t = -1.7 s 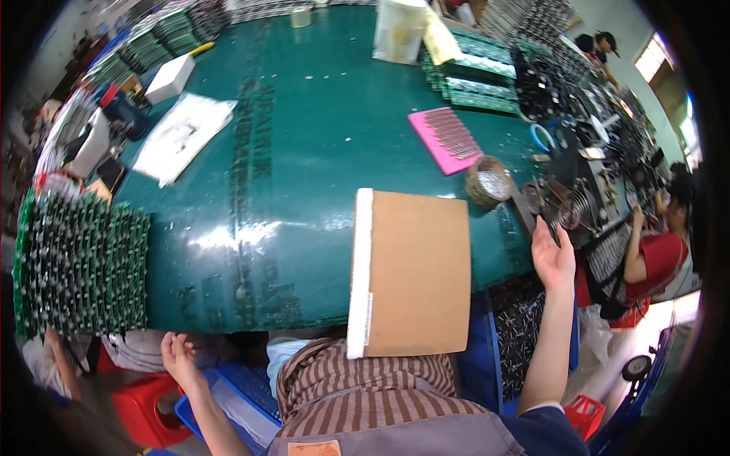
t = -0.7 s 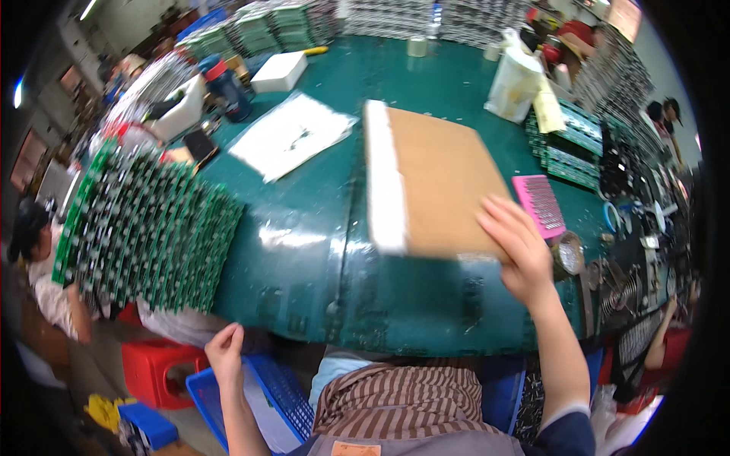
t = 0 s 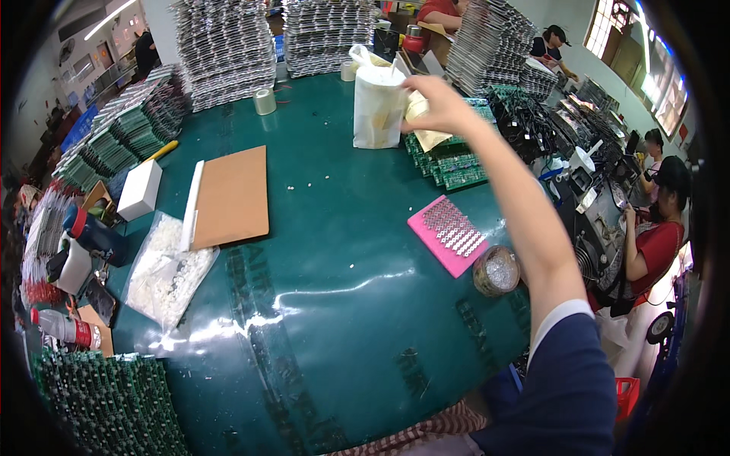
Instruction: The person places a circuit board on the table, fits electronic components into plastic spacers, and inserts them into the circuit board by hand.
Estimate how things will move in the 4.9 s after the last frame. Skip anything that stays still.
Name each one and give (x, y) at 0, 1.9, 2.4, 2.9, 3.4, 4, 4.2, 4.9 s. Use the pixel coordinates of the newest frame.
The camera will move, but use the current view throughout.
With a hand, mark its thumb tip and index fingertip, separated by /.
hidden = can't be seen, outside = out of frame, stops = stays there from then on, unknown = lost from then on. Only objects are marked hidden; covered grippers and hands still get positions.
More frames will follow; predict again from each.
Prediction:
green circuit board: hidden (381, 358) (354, 372) stops
handful of white plastic spacers: hidden hidden hidden hidden hidden (186, 278) (307, 357) (379, 374)
small metal electronic component: hidden hidden hidden hidden (368, 309) (372, 313) (366, 337) (382, 356)
left hand: outside (301, 391)/(310, 382) (306, 409)/(311, 392) (191, 258)/(181, 261) (192, 261)/(188, 265) (183, 255)/(190, 258) (299, 325)/(297, 326) (363, 346)/(392, 346)
right hand: (405, 128)/(400, 87) (378, 380)/(367, 365) (435, 220)/(438, 213) (426, 217)/(429, 214) (379, 307)/(382, 303) (385, 311)/(385, 305) (380, 334)/(378, 326) (395, 357)/(395, 349)

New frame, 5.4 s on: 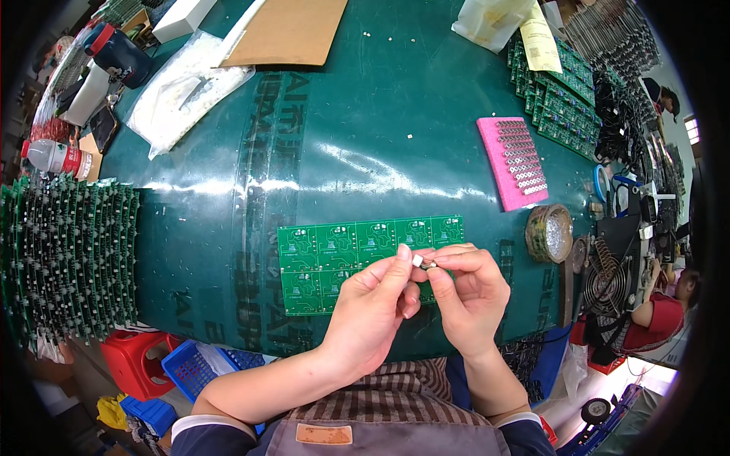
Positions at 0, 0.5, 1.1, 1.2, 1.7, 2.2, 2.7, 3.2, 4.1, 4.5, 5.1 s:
handful of white plastic spacers: hidden hidden hidden (360, 272) (354, 263) (354, 257) (354, 260) (363, 273) (374, 284) (373, 288) (382, 273)
small metal electronic component: (429, 264) (428, 275) (453, 217) stops
small metal electronic component: hidden hidden hidden hidden hidden hidden hidden hidden (421, 273) (414, 279) (417, 214)
left hand: (399, 248)/(427, 265) (409, 259)/(428, 290) (386, 262)/(401, 252) (388, 255)/(401, 246) (380, 243)/(396, 241) (379, 241)/(393, 235) (381, 247)/(395, 242) (392, 261)/(403, 258) (401, 271)/(412, 263) (406, 278)/(414, 265) (386, 272)/(401, 257)
right hand: (427, 272)/(437, 262) (428, 282)/(438, 276) (466, 218)/(467, 210) (464, 216)/(464, 209) (461, 215)/(462, 209) (461, 217)/(464, 212) (459, 221)/(464, 218) (516, 173)/(521, 167) (425, 280)/(430, 270) (421, 281)/(423, 274) (432, 213)/(431, 207)

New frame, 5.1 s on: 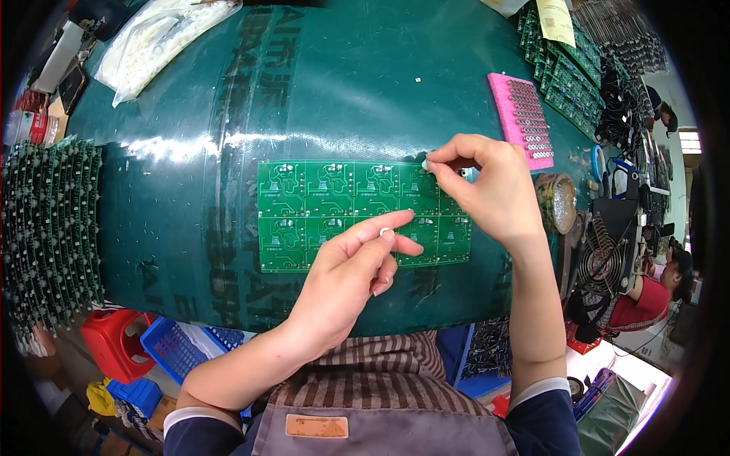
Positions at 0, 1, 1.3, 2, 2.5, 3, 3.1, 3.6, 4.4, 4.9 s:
handful of white plastic spacers: (384, 233) (364, 251) (367, 258) (366, 255) (359, 261) (362, 268) (361, 267) (357, 264) (350, 259) (353, 256)
small metal electronic component: hidden hidden hidden (434, 236) (421, 249) (384, 166) stops
left hand: (391, 231)/(405, 215) (400, 236)/(411, 227) (410, 253)/(408, 229) (408, 243)/(416, 229) (406, 255)/(408, 236) (367, 229)/(390, 224) (372, 230)/(394, 229) (375, 231)/(401, 233) (384, 244)/(395, 234) (388, 245)/(400, 229)
right hand: (442, 166)/(440, 159) (436, 177)/(439, 170) (521, 126)/(524, 120) (436, 244)/(444, 232) (423, 253)/(430, 245) (399, 165)/(400, 158) (397, 161)/(398, 156) (397, 164)/(397, 158) (408, 166)/(411, 160) (519, 116)/(524, 111)

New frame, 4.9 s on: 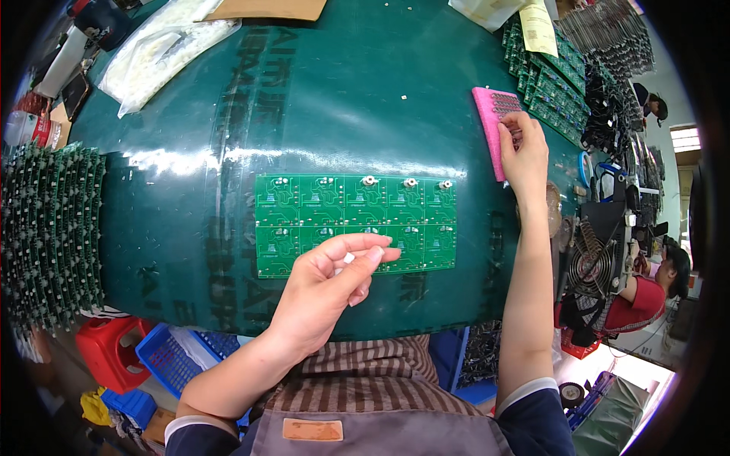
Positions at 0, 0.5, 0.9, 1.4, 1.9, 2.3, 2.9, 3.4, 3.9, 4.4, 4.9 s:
handful of white plastic spacers: (343, 262) (343, 265) (337, 267) (333, 277) (329, 286) (336, 282) (319, 265) (323, 277) (319, 271) (311, 280) (312, 288)
small metal electronic component: hidden (396, 241) (391, 247) (380, 256) (328, 174) stops
small metal electronic component: hidden hidden hidden hidden hidden hidden hidden hidden (370, 248) (343, 268) (269, 178)
left hand: (375, 251)/(387, 237) (372, 248)/(388, 233) (367, 250)/(383, 234) (361, 260)/(371, 253) (334, 252)/(354, 241) (339, 248)/(359, 236) (340, 250)/(358, 238) (349, 256)/(370, 245) (346, 245)/(361, 239) (340, 252)/(354, 252) (300, 249)/(331, 240)
right hand: (502, 127)/(507, 122) (400, 251)/(406, 240) (397, 257)/(403, 246) (388, 259)/(391, 252) (344, 169)/(338, 160) (344, 171)/(339, 162) (364, 170)/(358, 159) (499, 108)/(501, 105) (385, 251)/(386, 237) (365, 266)/(366, 260) (300, 167)/(295, 159)

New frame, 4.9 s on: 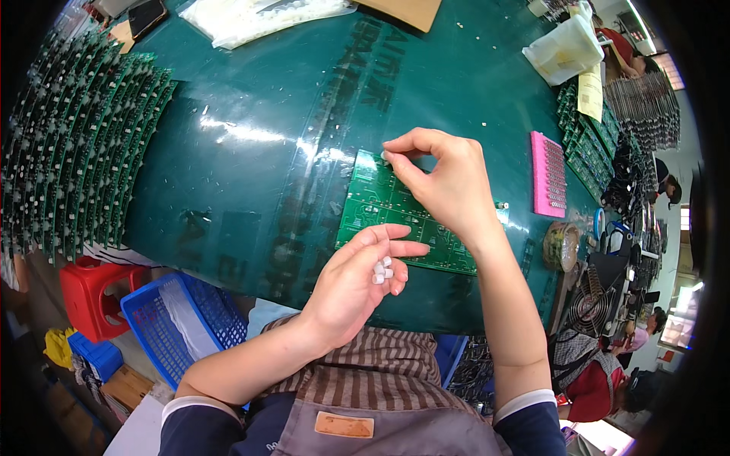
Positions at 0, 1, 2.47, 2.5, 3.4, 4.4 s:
handful of white plastic spacers: (382, 270) (375, 271) (412, 275) (411, 276) (415, 296) (403, 299)
small metal electronic component: (386, 155) (380, 160) (401, 156) stops
small metal electronic component: hidden hidden (475, 273) (474, 274) (501, 239) (499, 240)
left hand: (384, 229)/(408, 229) (385, 233)/(408, 234) (445, 277)/(447, 265) (444, 278)/(446, 266) (429, 269)/(439, 266) (423, 266)/(433, 268)
right hand: (398, 156)/(395, 147) (395, 165)/(396, 159) (468, 281)/(471, 268) (466, 282)/(470, 270) (501, 241)/(504, 235) (501, 243)/(505, 239)

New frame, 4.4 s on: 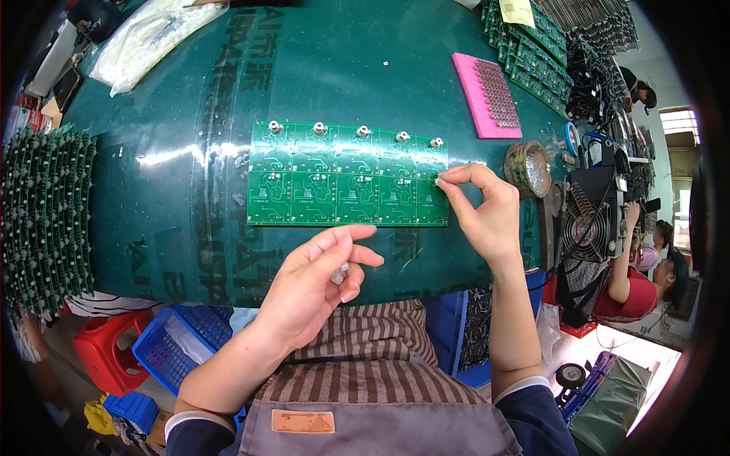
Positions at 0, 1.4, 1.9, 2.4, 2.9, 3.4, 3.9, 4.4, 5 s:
handful of white plastic spacers: (340, 274) (338, 261) (339, 266) (346, 260) (338, 255) (342, 272) (343, 270) stops
small metal electronic component: hidden hidden (398, 247) (406, 175) (400, 176) (402, 181) (402, 181) (402, 181) hidden
small metal electronic component: hidden hidden hidden hidden hidden hidden hidden (399, 247) (370, 178)
left hand: (347, 233)/(369, 232) (377, 244)/(385, 233) (378, 248)/(386, 241) (365, 251)/(380, 239) (358, 236)/(378, 239) (375, 255)/(391, 247) (378, 260)/(392, 245) (372, 258)/(385, 240) (360, 256)/(374, 243)
right hand: (448, 185)/(451, 178) (474, 148)/(478, 146) (403, 253)/(407, 245) (418, 175)/(419, 168) (413, 178)/(416, 172) (463, 146)/(469, 137) (505, 117)/(509, 116) (402, 254)/(402, 237) (385, 183)/(386, 173)

